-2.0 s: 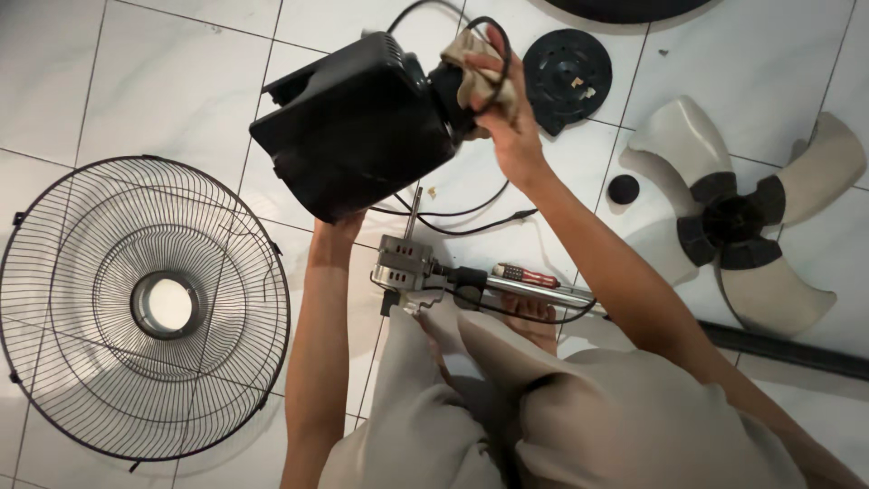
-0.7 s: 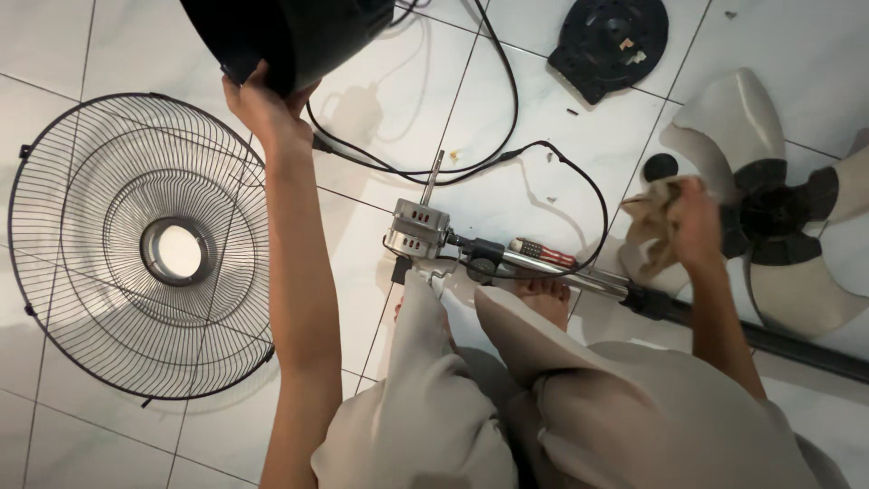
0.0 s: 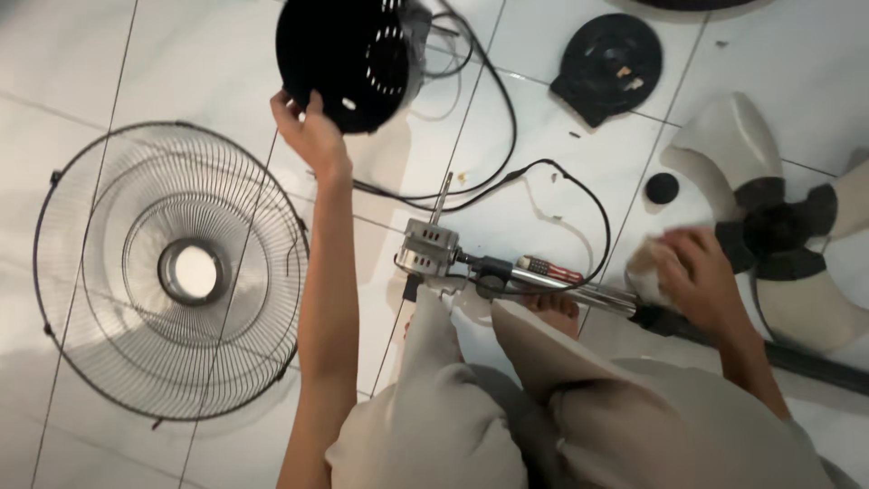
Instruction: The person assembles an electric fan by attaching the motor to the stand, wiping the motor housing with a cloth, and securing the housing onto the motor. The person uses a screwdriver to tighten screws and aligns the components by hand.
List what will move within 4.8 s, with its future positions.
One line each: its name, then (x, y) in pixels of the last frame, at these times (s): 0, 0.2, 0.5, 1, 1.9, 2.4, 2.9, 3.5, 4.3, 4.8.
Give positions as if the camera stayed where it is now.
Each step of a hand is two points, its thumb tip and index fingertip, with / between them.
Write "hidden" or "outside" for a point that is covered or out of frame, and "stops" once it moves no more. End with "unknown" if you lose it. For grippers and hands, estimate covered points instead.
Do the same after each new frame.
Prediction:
black plastic motor housing: (350, 61) (359, 67) (345, 74) (344, 88) (339, 65) (386, 65) (417, 128) (412, 159) (401, 168) (407, 169)
beige wiping cloth: (649, 269) (647, 196) (558, 199) stops
fan motor on stand pole: (513, 273) (513, 273) (513, 268) (513, 268) (557, 238) (641, 180) (637, 174) (595, 178) (539, 176) (514, 175)
left hand: (314, 92)/(300, 85) (319, 103)/(305, 95) (307, 107)/(294, 99) (301, 97)/(288, 90) (255, 30)/(245, 37) (314, 22)/(320, 9) (378, 71)/(395, 49) (395, 95)/(409, 74) (383, 93)/(382, 67) (375, 91)/(374, 69)
right hand: (661, 255)/(660, 242) (639, 213)/(652, 181) (559, 283)/(579, 274) (561, 296)/(563, 288) (603, 293)/(620, 293) (661, 266)/(663, 269) (658, 256)/(667, 259) (649, 226)/(674, 213) (603, 216)/(623, 204) (575, 221)/(593, 206)

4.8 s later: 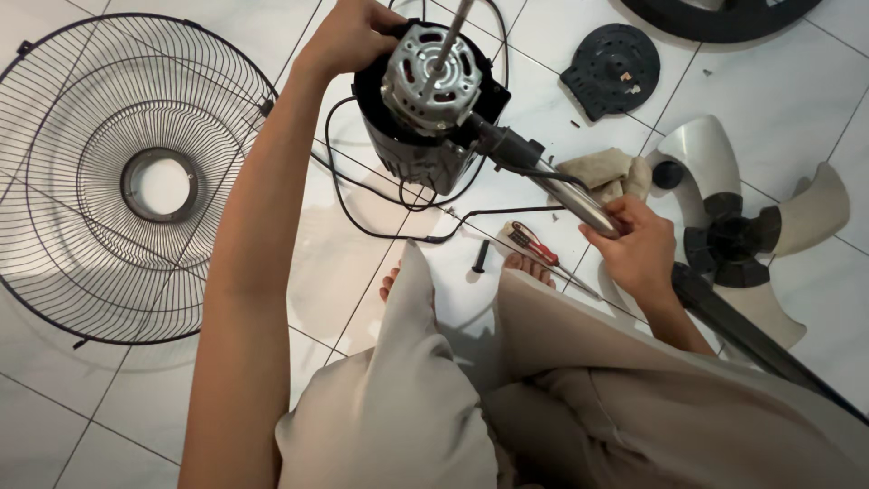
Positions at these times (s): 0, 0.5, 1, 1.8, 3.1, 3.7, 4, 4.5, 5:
black plastic motor housing: (418, 140) (429, 147) (431, 148) (418, 144) (415, 150) (427, 160) (428, 158) (438, 127) (461, 124)
fan motor on stand pole: (538, 166) (523, 170) (513, 179) (512, 174) (505, 183) (504, 190) (505, 190) (522, 188) (536, 188)
left hand: (405, 46)/(408, 23) (401, 50)/(411, 33) (400, 52)/(403, 31) (395, 49)/(397, 31) (400, 54)/(396, 38) (409, 58)/(400, 45) (404, 49)/(400, 45) (358, 144)/(378, 145) (393, 181)/(384, 151)
right hand: (582, 227)/(602, 216) (568, 227)/(590, 218) (554, 230)/(582, 226) (548, 241)/(576, 232) (544, 237)/(566, 236) (543, 239)/(569, 240) (544, 237)/(563, 240) (549, 232)/(559, 237) (561, 229)/(558, 244)

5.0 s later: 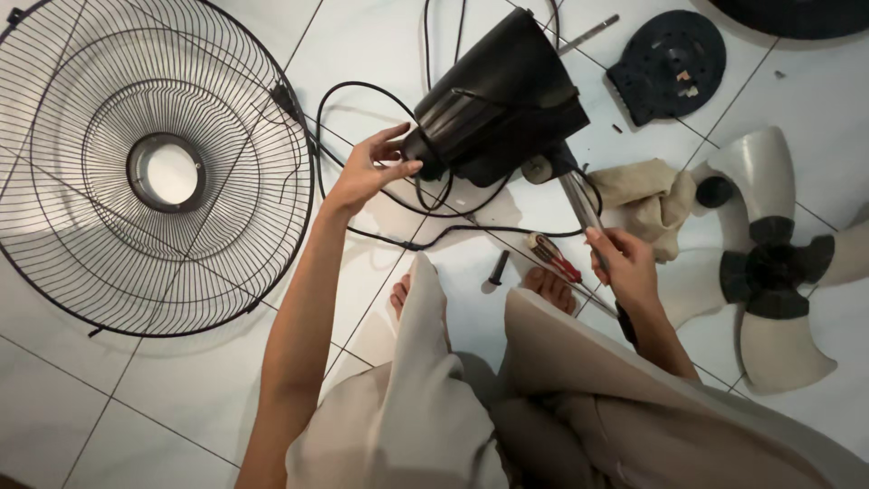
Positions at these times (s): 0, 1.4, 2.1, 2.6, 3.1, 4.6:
black plastic motor housing: (496, 106) (493, 98) (511, 100) (513, 168) (515, 206) (523, 223)
fan motor on stand pole: (570, 183) (569, 195) (576, 203) (608, 259) (618, 294) (667, 321)
left hand: (417, 167)/(408, 129) (405, 103)/(400, 112) (414, 158)/(402, 132) (411, 200)/(417, 162) (429, 141)/(444, 147) (463, 146)/(487, 162)
right hand: (593, 232)/(587, 246) (591, 246)/(584, 262) (594, 252)/(589, 269) (622, 300)/(626, 306) (632, 332)/(649, 331) (695, 362)/(711, 358)

